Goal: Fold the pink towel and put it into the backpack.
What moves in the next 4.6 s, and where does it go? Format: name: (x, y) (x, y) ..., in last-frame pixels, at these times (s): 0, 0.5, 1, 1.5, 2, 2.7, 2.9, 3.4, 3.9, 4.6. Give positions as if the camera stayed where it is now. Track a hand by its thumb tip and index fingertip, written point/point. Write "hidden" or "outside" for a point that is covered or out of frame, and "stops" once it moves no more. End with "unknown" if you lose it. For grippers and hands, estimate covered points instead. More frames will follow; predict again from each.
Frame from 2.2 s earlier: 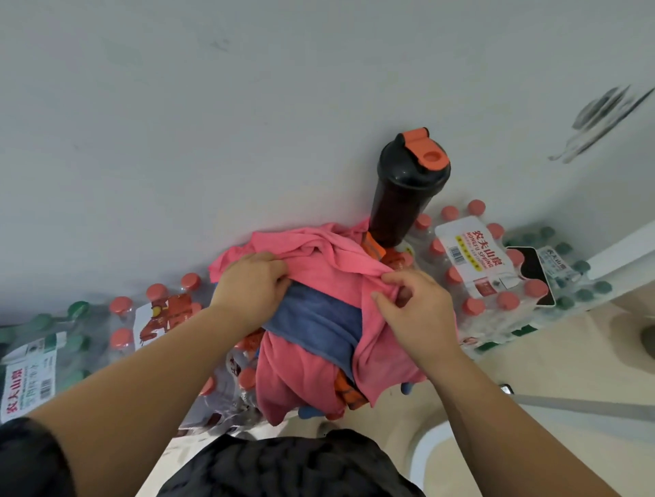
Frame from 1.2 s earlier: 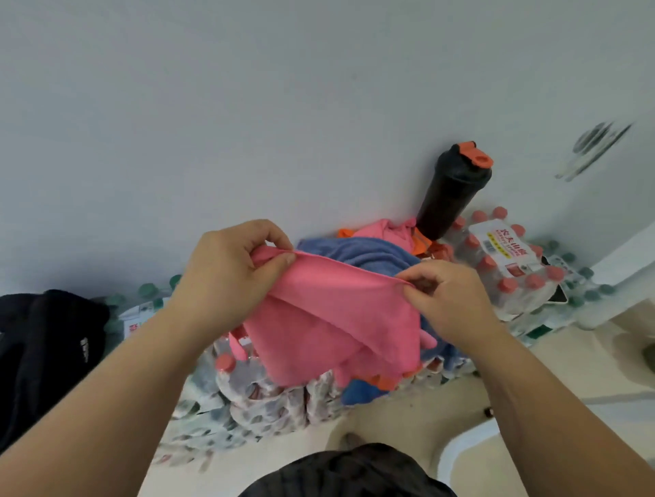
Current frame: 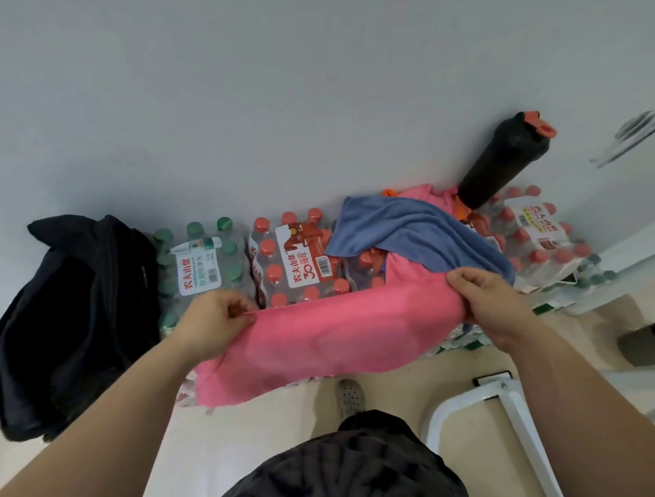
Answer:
pink towel: (330, 336) (362, 244) (356, 251) (371, 246) (357, 237) (369, 231) (366, 238) (366, 244) (357, 242) (342, 240)
left hand: (252, 318)/(255, 321) (287, 192)/(283, 200) (345, 257)/(318, 236) (348, 242)/(311, 216) (432, 256)/(420, 220) (410, 238)/(385, 211) (322, 242)/(296, 227) (247, 270)/(235, 263) (242, 277)/(244, 277) (189, 209)/(190, 193)
right hand: (447, 274)/(440, 287) (446, 166)/(441, 176) (374, 238)/(377, 211) (413, 208)/(407, 196) (446, 265)/(459, 266) (427, 241)/(425, 232) (364, 251)/(355, 227) (309, 283)/(299, 247) (306, 275)/(299, 246) (280, 285)/(274, 249)

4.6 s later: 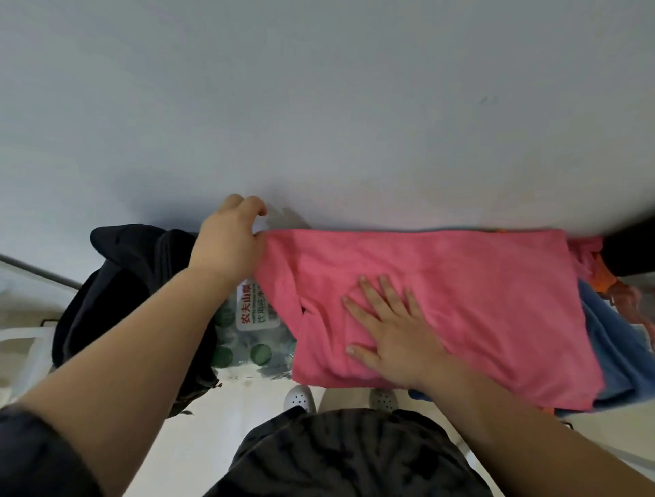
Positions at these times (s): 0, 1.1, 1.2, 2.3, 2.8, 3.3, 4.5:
pink towel: (435, 305) (440, 316) (439, 315) (438, 292) (459, 288) (455, 341) (528, 310)
left hand: (258, 234)/(261, 214) (237, 286)/(238, 277) (227, 283)/(229, 272) (272, 320)/(273, 323) (295, 367)/(294, 369) (349, 380)/(342, 376) (556, 395)/(559, 381)
right hand: (348, 344)/(346, 293) (344, 341)/(341, 291) (344, 341)/(341, 290) (290, 254)/(281, 233) (329, 242)/(314, 221) (378, 221)/(363, 210) (572, 230)/(560, 221)

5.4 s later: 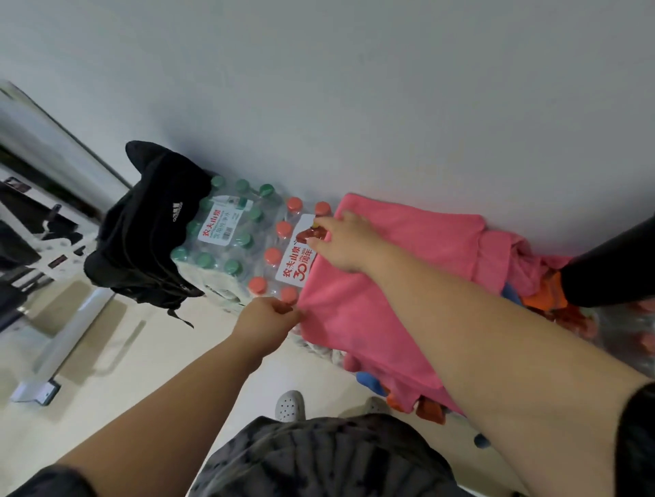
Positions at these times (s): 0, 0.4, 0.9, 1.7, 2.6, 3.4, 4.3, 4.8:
pink towel: (404, 268) (398, 271) (308, 245) (245, 238) (256, 241) (257, 239) (252, 238) (263, 242)
left hand: (305, 309)/(297, 320) (300, 322)/(293, 327) (211, 285)/(204, 276) (222, 268)/(221, 269) (283, 297)/(279, 296) (280, 289)/(268, 294) (261, 283)/(250, 288) (302, 301)/(293, 308)
right hand: (311, 235)/(316, 219) (310, 240)/(338, 215) (238, 209)/(275, 179) (282, 225)/(309, 221) (309, 243)/(313, 223) (302, 253)/(312, 218) (299, 258)/(308, 211) (338, 258)/(332, 233)

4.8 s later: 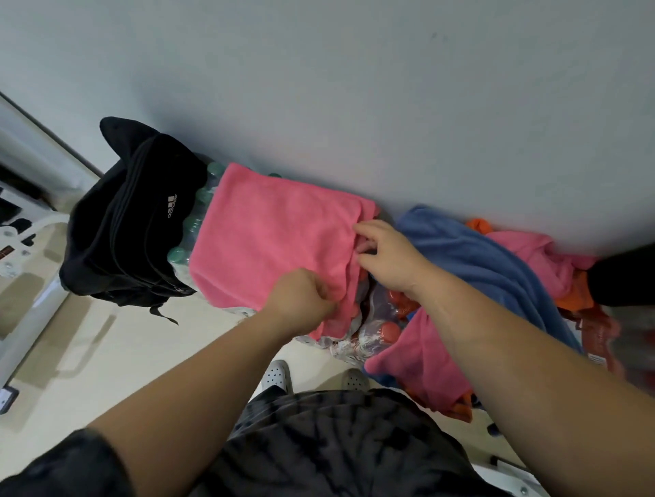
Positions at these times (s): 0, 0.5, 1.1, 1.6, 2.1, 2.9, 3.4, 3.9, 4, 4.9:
pink towel: (281, 244) (293, 248) (286, 255) (275, 278) (283, 278) (238, 300) (216, 302) (219, 281) (229, 271) (272, 200)
left hand: (331, 309)/(323, 317) (352, 316)/(350, 319) (251, 272)/(240, 238) (216, 284)/(230, 261) (232, 225)/(239, 219) (169, 238)/(166, 242) (148, 240)/(140, 237) (151, 211)/(146, 213) (159, 195)/(159, 200) (204, 135)/(203, 131)
right hand: (363, 260)/(354, 231) (370, 257)/(368, 239) (301, 283)/(318, 241) (334, 271)/(343, 263) (356, 256)/(357, 249) (340, 323)/(344, 322) (337, 327)/(338, 333) (338, 285)/(332, 284) (345, 258)/(339, 262) (371, 174)/(367, 171)

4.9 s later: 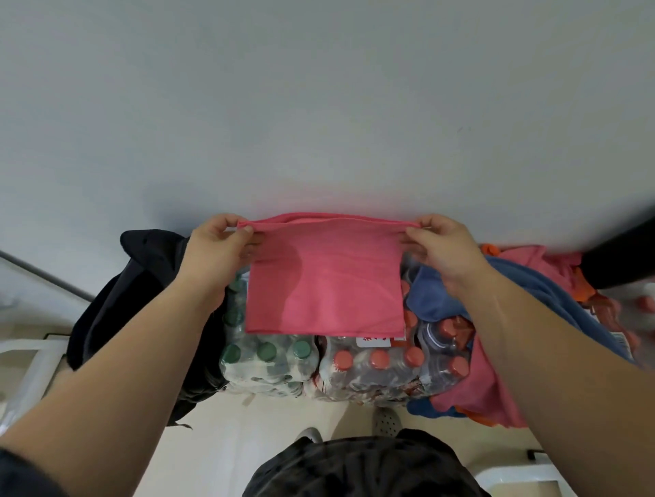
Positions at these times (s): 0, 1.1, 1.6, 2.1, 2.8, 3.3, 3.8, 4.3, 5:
pink towel: (326, 275) (324, 297) (328, 319) (325, 333) (329, 334) (386, 330) (394, 326) (393, 331) (379, 332)
left hand: (248, 230)/(250, 228) (295, 302)/(289, 274) (303, 338)/(285, 295) (284, 346)/(273, 305) (264, 339)/(269, 306) (373, 305)/(386, 281) (380, 321)/(382, 294) (433, 353)/(411, 299) (374, 344)/(339, 325)
right hand: (407, 232)/(405, 230) (342, 290)/(354, 263) (351, 330)/(365, 288) (319, 345)/(324, 299) (323, 347)/(326, 302) (411, 320)/(394, 308) (415, 334)/(410, 342) (433, 328)/(433, 343) (396, 348)/(375, 301)

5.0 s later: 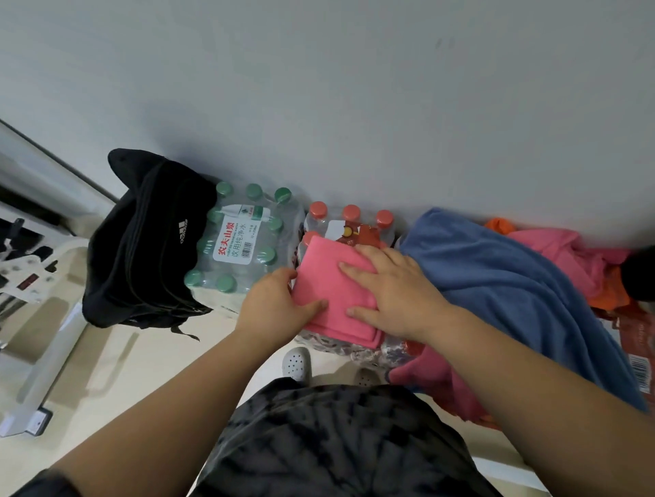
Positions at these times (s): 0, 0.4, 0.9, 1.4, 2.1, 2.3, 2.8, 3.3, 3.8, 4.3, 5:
pink towel: (336, 290) (328, 298) (330, 287) (339, 238) (351, 250) (359, 254) (348, 262) (232, 234) (37, 211) (106, 241) (167, 228)
black backpack: (149, 244) (149, 244) (149, 244) (149, 244) (149, 244) (149, 244) (149, 244) (149, 244) (159, 259) (180, 252) (176, 253)
left hand: (325, 300)/(300, 275) (304, 274)/(307, 266) (309, 286)/(321, 244) (327, 218)/(320, 211) (350, 241)/(350, 207) (357, 245)/(354, 211) (351, 268)/(347, 220) (236, 243)/(230, 164) (39, 210)/(11, 152) (98, 246)/(98, 206) (155, 224)/(166, 209)
right hand: (346, 309)/(341, 257) (351, 291)/(362, 289) (334, 288)/(347, 225) (351, 234)/(361, 205) (350, 288)/(354, 249) (365, 259)/(364, 237) (364, 257)/(358, 226) (255, 199)/(245, 170) (100, 242)/(97, 214) (156, 253)/(160, 198) (141, 266)/(146, 212)

